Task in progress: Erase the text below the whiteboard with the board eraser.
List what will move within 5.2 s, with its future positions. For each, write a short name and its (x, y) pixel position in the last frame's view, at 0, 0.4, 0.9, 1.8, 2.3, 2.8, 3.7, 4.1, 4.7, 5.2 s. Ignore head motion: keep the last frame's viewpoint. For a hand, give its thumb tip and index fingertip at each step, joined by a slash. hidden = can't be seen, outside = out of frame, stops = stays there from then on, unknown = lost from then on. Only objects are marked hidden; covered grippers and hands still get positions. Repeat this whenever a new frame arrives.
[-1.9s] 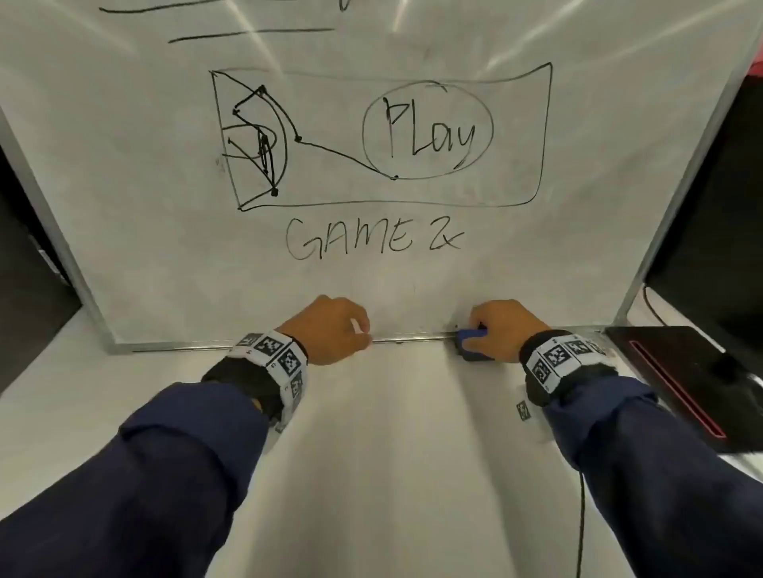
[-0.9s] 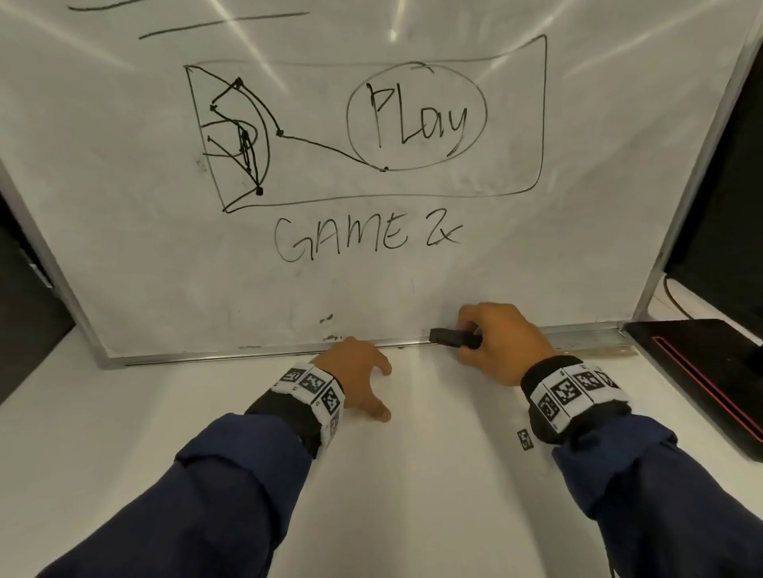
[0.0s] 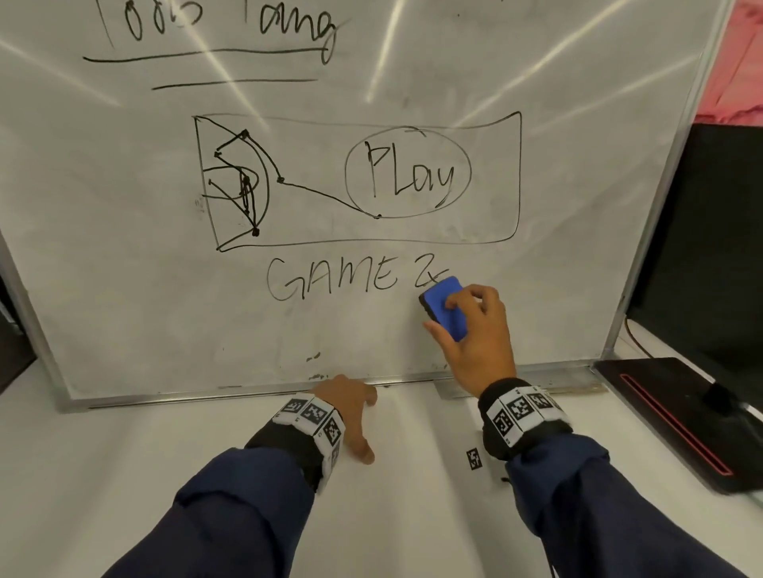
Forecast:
blue board eraser: (451, 312) (452, 306) (441, 318) (423, 330) (432, 320) (425, 318) (398, 328) (391, 334) (391, 311) (369, 303)
left hand: (373, 458)/(372, 399) (373, 458)/(371, 398) (372, 462)/(373, 402) (372, 459)/(373, 400) (370, 460)/(372, 403) (372, 460)/(372, 401) (360, 470)/(366, 405) (347, 463)/(355, 402) stops
right hand: (428, 325)/(444, 311) (435, 319)/(443, 294) (423, 315)/(437, 290) (402, 321)/(422, 301) (409, 309)/(430, 291) (404, 306)/(427, 287) (378, 317)/(398, 298) (369, 329)/(387, 310) (372, 317)/(386, 288) (348, 303)/(366, 280)

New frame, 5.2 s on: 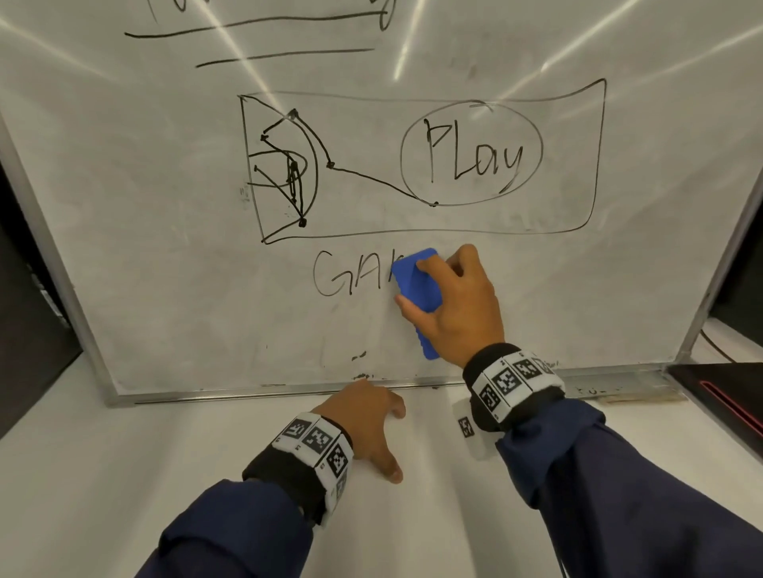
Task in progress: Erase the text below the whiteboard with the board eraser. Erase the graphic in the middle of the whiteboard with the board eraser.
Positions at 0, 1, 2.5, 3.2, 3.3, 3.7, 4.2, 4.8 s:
blue board eraser: (423, 299) (398, 288) (375, 329) (333, 298) (341, 287) (326, 298) (318, 304) (297, 293)
left hand: (401, 478)/(404, 411) (399, 478)/(401, 411) (381, 323)/(365, 301) (355, 311)/(318, 262) (358, 303)/(331, 250) (342, 314)/(332, 267) (332, 325)/(330, 278) (313, 311)/(309, 265)
right hand: (400, 300)/(420, 274) (393, 311)/(392, 279) (384, 333)/(380, 292) (418, 355)/(421, 329) (421, 355)/(422, 333) (423, 357)/(425, 340) (425, 355)/(429, 328) (425, 352)/(431, 325)

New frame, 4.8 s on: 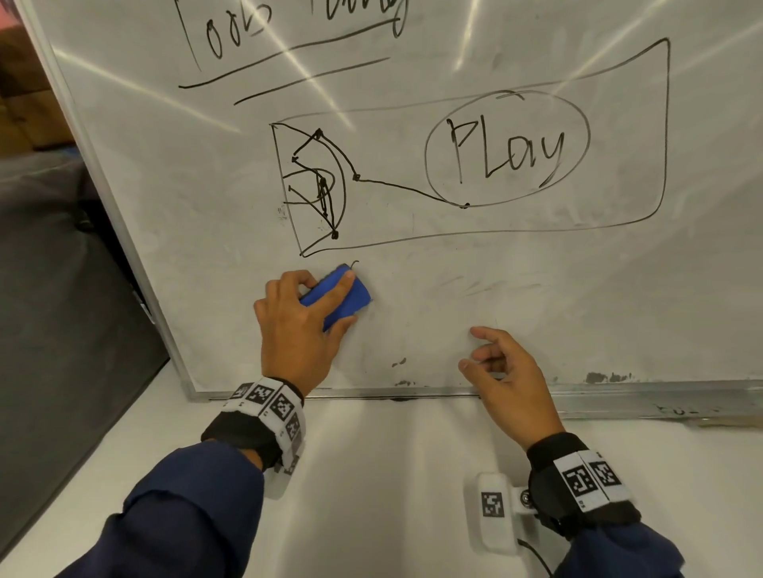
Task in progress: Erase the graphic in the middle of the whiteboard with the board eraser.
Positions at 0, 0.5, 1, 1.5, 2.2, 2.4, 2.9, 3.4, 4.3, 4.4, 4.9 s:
blue board eraser: (334, 301) (347, 303) (337, 308) (362, 308) (361, 322) (366, 349) (365, 350) (312, 292) (294, 273) (290, 266) (311, 265)
left hand: (350, 318)/(343, 274) (361, 321)/(358, 277) (355, 326)/(342, 280) (386, 318)/(357, 273) (385, 306)/(347, 286) (391, 337)/(359, 314) (392, 346)/(369, 315) (331, 303)/(305, 262) (320, 278)/(289, 257) (314, 269)/(283, 249) (329, 281)/(305, 250)
right hand: (464, 361)/(470, 332) (457, 356)/(464, 324) (456, 358)/(472, 304) (454, 364)/(488, 296) (454, 364)/(478, 300) (454, 363)/(478, 300) (455, 361)/(477, 302) (456, 362)/(477, 304) (446, 365)/(468, 310) stops

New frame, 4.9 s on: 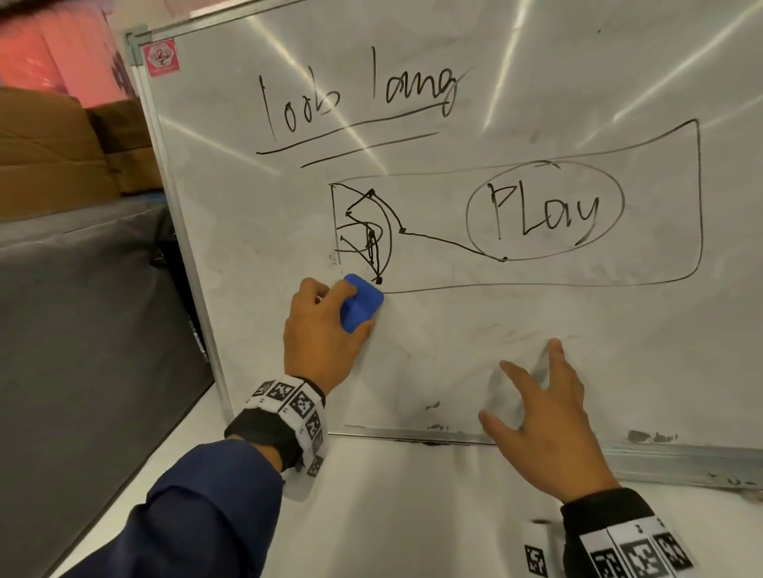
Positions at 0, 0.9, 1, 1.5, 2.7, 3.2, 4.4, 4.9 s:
blue board eraser: (355, 307) (395, 328) (403, 327) (425, 340) (458, 317) (444, 324) (445, 342) (526, 334)
left hand: (371, 323)/(351, 293) (419, 311)/(386, 299) (426, 310)/(393, 299) (444, 314)/(403, 318) (390, 360)/(359, 299) (400, 355)/(360, 306) (398, 341)/(389, 354) (429, 350)/(434, 284)
right hand: (480, 413)/(501, 361) (483, 412)/(503, 359) (485, 410)/(506, 357) (423, 421)/(440, 353) (476, 348)/(462, 312) (432, 364)/(447, 326) (421, 360)/(446, 324) (497, 353)/(529, 320)

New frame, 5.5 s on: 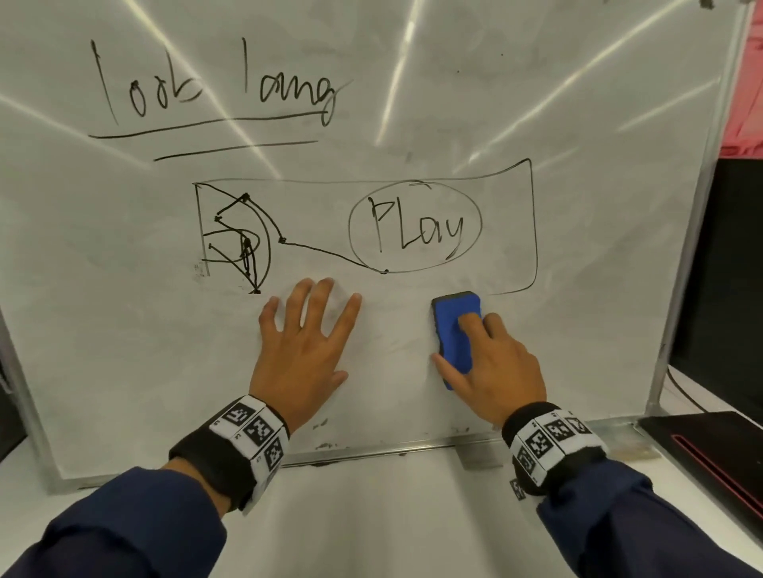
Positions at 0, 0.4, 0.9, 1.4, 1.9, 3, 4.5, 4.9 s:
blue board eraser: (459, 338) (499, 327) (522, 320) (529, 301) (535, 270) (524, 215) (516, 233) (508, 242)
left hand: (342, 382)/(345, 299) (354, 383)/(351, 298) (361, 383)/(353, 299) (371, 374)/(352, 304) (355, 370)/(349, 302) (317, 356)/(317, 293) (308, 367)/(320, 299) (309, 367)/(321, 299)
right hand: (437, 353)/(464, 328) (470, 340)/(498, 308) (495, 328)/(531, 299) (504, 310)/(534, 275) (510, 281)/(541, 245) (504, 232)/(528, 192) (499, 248)/(521, 208) (489, 257)/(514, 218)

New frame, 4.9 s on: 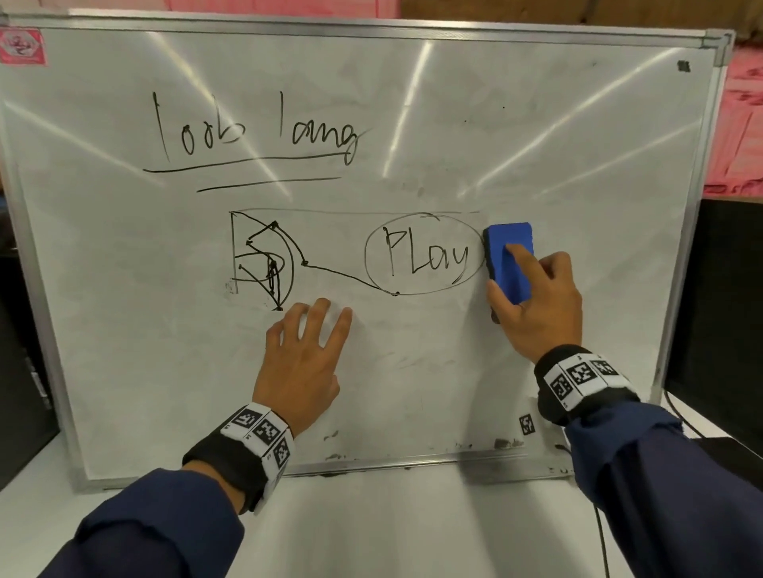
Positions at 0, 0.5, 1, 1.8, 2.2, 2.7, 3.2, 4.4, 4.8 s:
blue board eraser: (510, 271) (502, 259) (489, 276) (462, 282) (455, 298) (446, 341) (433, 255) (403, 266) (391, 355)
left hand: (324, 381)/(337, 317) (328, 384)/(338, 316) (328, 384)/(338, 315) (327, 388)/(337, 321) (326, 385)/(337, 320) (325, 382)/(337, 320) (321, 378)/(335, 319) (295, 377)/(313, 323) (303, 385)/(313, 330)
right hand: (492, 284)/(515, 249) (483, 270)/(507, 237) (470, 288)/(492, 253) (443, 294)/(465, 259) (435, 309)/(456, 273) (428, 353)/(446, 317) (413, 266)/(436, 231) (384, 277)/(404, 245) (370, 368)/(390, 334)

